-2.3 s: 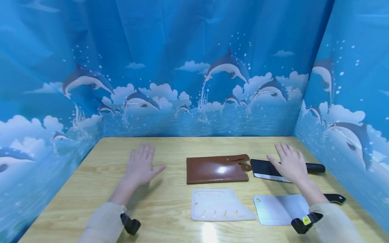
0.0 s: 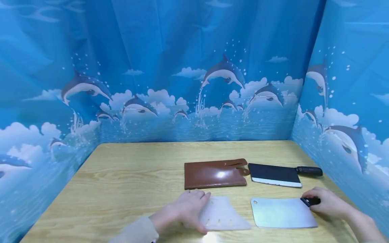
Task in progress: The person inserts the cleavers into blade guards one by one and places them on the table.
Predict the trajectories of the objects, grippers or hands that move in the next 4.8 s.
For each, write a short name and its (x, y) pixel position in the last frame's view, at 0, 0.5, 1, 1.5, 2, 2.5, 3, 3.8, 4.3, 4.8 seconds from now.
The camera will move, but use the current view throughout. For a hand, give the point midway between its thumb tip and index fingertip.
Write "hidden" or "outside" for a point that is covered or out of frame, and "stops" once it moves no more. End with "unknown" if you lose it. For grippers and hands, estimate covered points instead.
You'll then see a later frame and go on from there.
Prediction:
translucent white plastic blade guard: (215, 214) (204, 206) (198, 195) (198, 195) (198, 194) (199, 195) (200, 196) (200, 201) (196, 196) (197, 200)
silver cleaver with black handle: (289, 212) (289, 210) (278, 199) (260, 185) (252, 182) (252, 182) (252, 182) (253, 186) (252, 191) (251, 199)
left hand: (208, 212) (197, 205) (189, 196) stops
right hand: (306, 203) (308, 205) (300, 198) (281, 186) (274, 181) (273, 181) (274, 180) (276, 182) (275, 187) (273, 189)

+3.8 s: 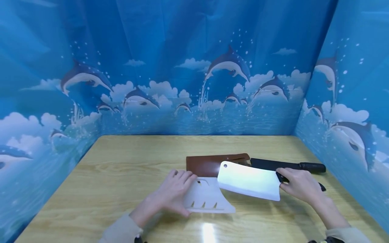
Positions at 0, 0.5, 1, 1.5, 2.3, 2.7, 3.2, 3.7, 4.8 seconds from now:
translucent white plastic blade guard: (202, 196) (198, 190) (199, 195) (204, 201) (198, 198) (196, 202) (196, 199) (196, 198) (207, 199)
silver cleaver with black handle: (257, 182) (255, 186) (254, 195) (250, 199) (244, 201) (245, 205) (244, 204) (239, 202) (219, 198)
right hand: (279, 178) (278, 183) (276, 185) (272, 184) (261, 192) (264, 196) (262, 196) (258, 196) (233, 191)

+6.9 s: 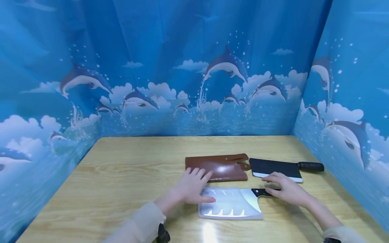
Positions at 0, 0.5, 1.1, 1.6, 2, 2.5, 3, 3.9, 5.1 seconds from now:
brown leather blade sheath: (216, 168) (216, 168) (217, 169) (216, 168) (210, 168) (199, 167) (197, 173) (193, 175) (202, 179)
black-bladed cleaver: (281, 169) (281, 169) (281, 169) (280, 169) (281, 169) (281, 169) (280, 172) (281, 173) (256, 176)
left hand: (213, 185) (197, 164) (206, 168) (209, 170) (203, 169) (191, 169) (187, 174) (181, 177) (189, 182)
right hand: (264, 185) (285, 171) (301, 165) (299, 166) (303, 165) (301, 166) (301, 171) (302, 171) (275, 169)

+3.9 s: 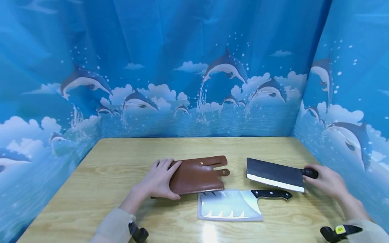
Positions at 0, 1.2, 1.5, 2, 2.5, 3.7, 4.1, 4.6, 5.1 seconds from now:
brown leather blade sheath: (191, 177) (200, 180) (203, 182) (203, 181) (208, 181) (203, 181) (203, 182) (203, 180) (208, 181)
black-bladed cleaver: (281, 175) (256, 178) (253, 180) (250, 179) (249, 181) (243, 180) (243, 179) (242, 176) (249, 171)
left hand: (180, 178) (188, 183) (190, 185) (190, 183) (194, 184) (189, 184) (189, 184) (189, 183) (194, 184)
right hand: (303, 173) (275, 170) (271, 170) (266, 170) (260, 170) (258, 169) (258, 167) (258, 164) (252, 165)

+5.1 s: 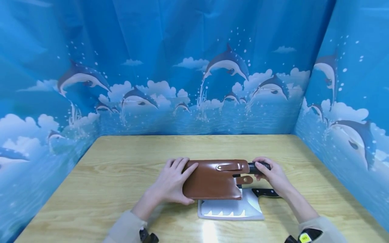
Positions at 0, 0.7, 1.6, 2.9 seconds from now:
brown leather blade sheath: (209, 180) (205, 178) (211, 179) (230, 165)
black-bladed cleaver: (250, 169) (247, 167) (254, 166) (270, 153)
left hand: (195, 182) (192, 181) (197, 182) (221, 167)
right hand: (254, 163) (254, 163) (252, 163) (268, 151)

